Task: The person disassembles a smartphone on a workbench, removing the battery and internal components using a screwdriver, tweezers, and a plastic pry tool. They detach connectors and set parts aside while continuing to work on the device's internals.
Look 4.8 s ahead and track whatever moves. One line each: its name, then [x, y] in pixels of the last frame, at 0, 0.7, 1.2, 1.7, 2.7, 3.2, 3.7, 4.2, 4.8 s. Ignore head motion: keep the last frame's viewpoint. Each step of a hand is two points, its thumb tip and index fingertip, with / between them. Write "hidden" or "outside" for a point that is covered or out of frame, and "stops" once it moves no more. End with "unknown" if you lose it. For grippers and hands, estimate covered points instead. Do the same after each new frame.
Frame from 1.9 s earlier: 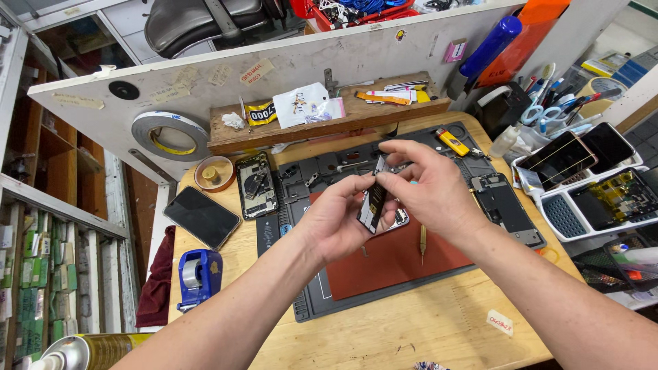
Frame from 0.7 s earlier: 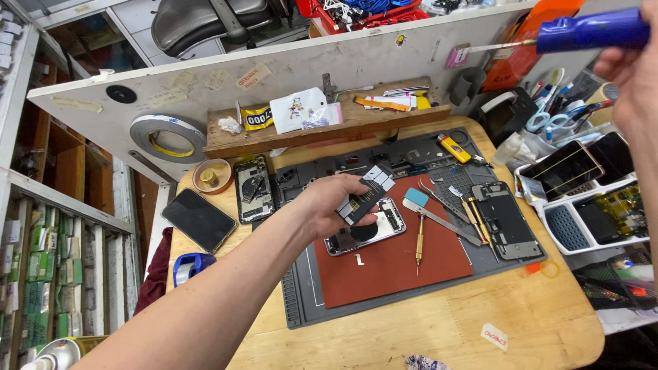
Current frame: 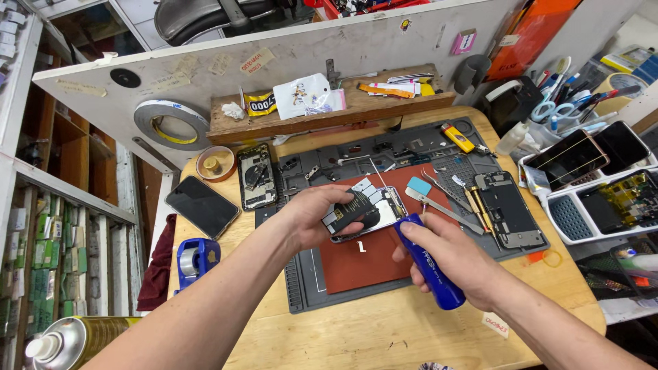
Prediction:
black phone battery with white tabs: [350, 211] [349, 203] [351, 199] [350, 199] [339, 204] [337, 183] [332, 201] [339, 208] [337, 207]
blue-handled tool with metal shaft: [426, 255] [400, 252] [398, 249] [401, 246] [396, 243] [402, 239] [406, 226] [398, 252] [402, 256]
left hand: [349, 193]/[360, 189] [349, 184]/[353, 183] [352, 183]/[353, 184] [353, 182]/[353, 182] [339, 187]/[345, 185] [340, 169]/[343, 170] [338, 184]/[342, 187] [344, 189]/[348, 194] [342, 190]/[346, 192]
right hand: [405, 225]/[399, 228] [375, 236]/[379, 214] [374, 235]/[381, 215] [381, 232]/[385, 209] [371, 232]/[372, 215] [375, 215]/[372, 200] [384, 200]/[381, 188] [373, 234]/[374, 220] [373, 238]/[373, 224]

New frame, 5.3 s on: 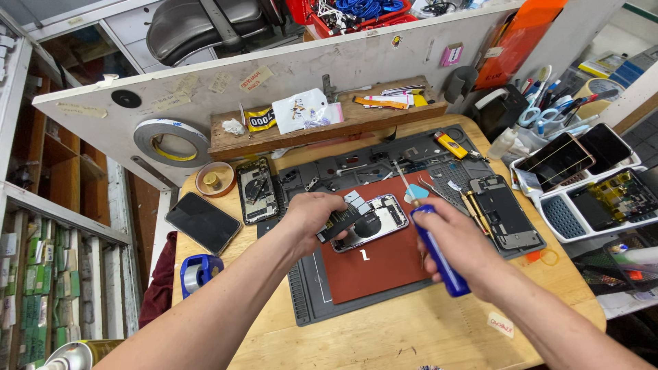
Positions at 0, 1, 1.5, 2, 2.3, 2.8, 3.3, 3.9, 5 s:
black phone battery with white tabs: [340, 219] [330, 209] [334, 203] [318, 208] [348, 246] [349, 263] [339, 279] hidden [329, 237]
blue-handled tool with metal shaft: [437, 245] [519, 67] [470, 47] [469, 55] stops
left hand: [343, 204]/[345, 206] [328, 192]/[344, 196] [329, 189]/[346, 189] [315, 194]/[325, 195] [349, 259]/[343, 249] [353, 276]/[345, 252] [337, 295]/[338, 273] [271, 220]/[249, 210] [340, 208]/[336, 199]
right hand: [415, 215]/[413, 208] [509, 61]/[516, 63] [470, 40]/[487, 13] [461, 103]/[463, 104] [384, 233]/[381, 233] [368, 250]/[363, 251] [401, 232]/[403, 222] [385, 247]/[360, 194] [365, 249]/[393, 210]

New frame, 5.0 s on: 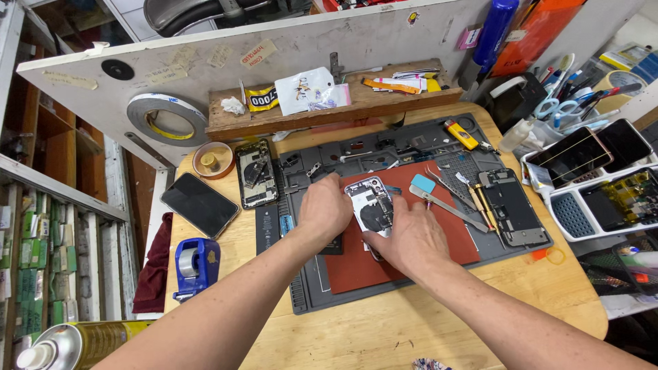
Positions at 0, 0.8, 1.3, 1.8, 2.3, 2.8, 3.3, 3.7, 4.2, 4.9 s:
open white phone chassis: [375, 214] [375, 220] [375, 222] [377, 214] [377, 217] [374, 216] [374, 217] [373, 220] [374, 218] [395, 216]
left hand: [345, 194]/[341, 184] [361, 243]/[361, 248] [358, 227]/[360, 226] [373, 191]/[369, 187] [375, 196]/[367, 187] [373, 194]/[370, 181] [374, 193]/[364, 182] [374, 188]/[372, 179] [377, 192]/[368, 178] [398, 196]/[406, 198]
right hand: [369, 238]/[400, 199] [392, 216]/[380, 199] [389, 215]/[381, 201] [373, 259]/[401, 193] [373, 258]/[399, 207] [374, 257]/[400, 209] [374, 257]/[400, 208] [373, 258]/[398, 209] [370, 265]/[398, 200] [444, 231]/[392, 169]

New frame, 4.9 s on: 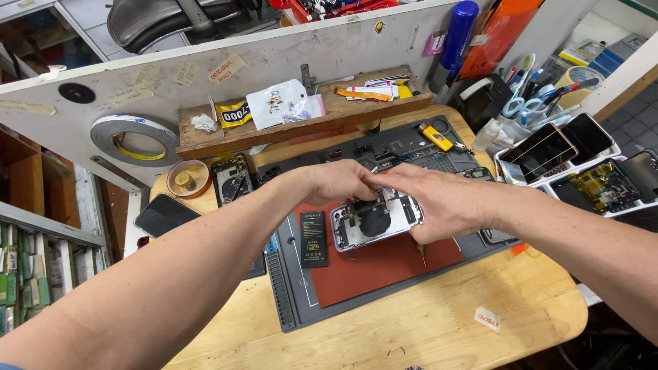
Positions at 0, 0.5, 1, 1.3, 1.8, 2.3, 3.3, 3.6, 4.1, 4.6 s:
open white phone chassis: [375, 220] [369, 223] [364, 226] [363, 226] [360, 229] [360, 229] [361, 230] stops
left hand: [376, 200]/[385, 201] [355, 198]/[367, 199] [354, 201]/[365, 204] [355, 205]/[371, 205] [360, 211]/[369, 208] [360, 202]/[364, 206] [358, 206]/[369, 207] [360, 211]/[369, 206] stops
right hand: [422, 230]/[367, 174] [383, 201]/[385, 176] [373, 216]/[374, 200] [371, 216]/[376, 208] [373, 210]/[375, 215] [369, 208]/[369, 207] [369, 209]/[373, 205] stops

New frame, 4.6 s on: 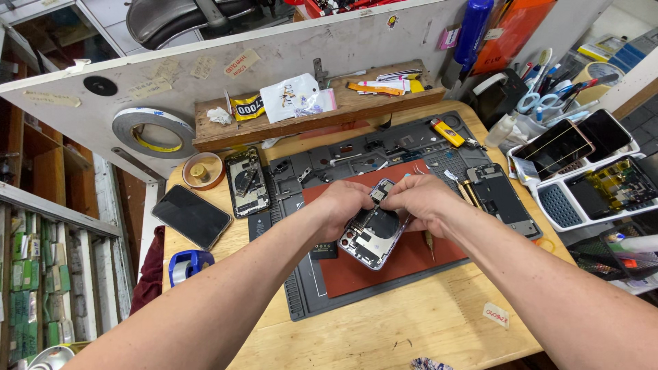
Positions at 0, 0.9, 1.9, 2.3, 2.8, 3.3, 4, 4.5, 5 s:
left hand: [373, 204]/[381, 201] [375, 200]/[378, 199] [377, 196]/[376, 196] stops
right hand: [383, 204]/[388, 197] [382, 202]/[385, 196] [380, 196]/[384, 192] [378, 198]/[382, 192] [378, 196]/[383, 190] [377, 197]/[382, 191] [377, 197]/[383, 191] [378, 195]/[383, 188] [381, 195]/[381, 186]

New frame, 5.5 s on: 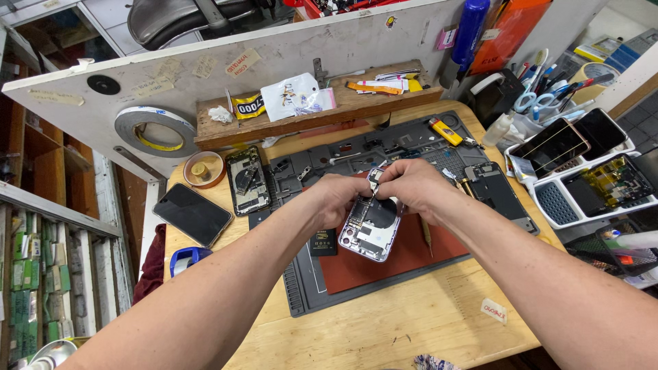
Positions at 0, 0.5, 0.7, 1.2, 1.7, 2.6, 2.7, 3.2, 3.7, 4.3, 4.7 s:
curved metal tweezers: hidden [439, 185] [439, 185] [439, 185] [439, 185] [439, 185] [438, 184] [432, 182] [400, 209] [386, 209] [386, 210]
left hand: [374, 191]/[374, 190] [371, 194]/[374, 193] [373, 200]/[375, 199] stops
right hand: [378, 193]/[381, 185] [378, 198]/[383, 172] [379, 205]/[383, 178] [379, 208]/[382, 182] [379, 206]/[382, 184] [378, 203]/[379, 183] [393, 191]/[395, 176] [428, 190]/[433, 177] [408, 214]/[402, 203] [400, 218]/[391, 208] [399, 219]/[392, 211]

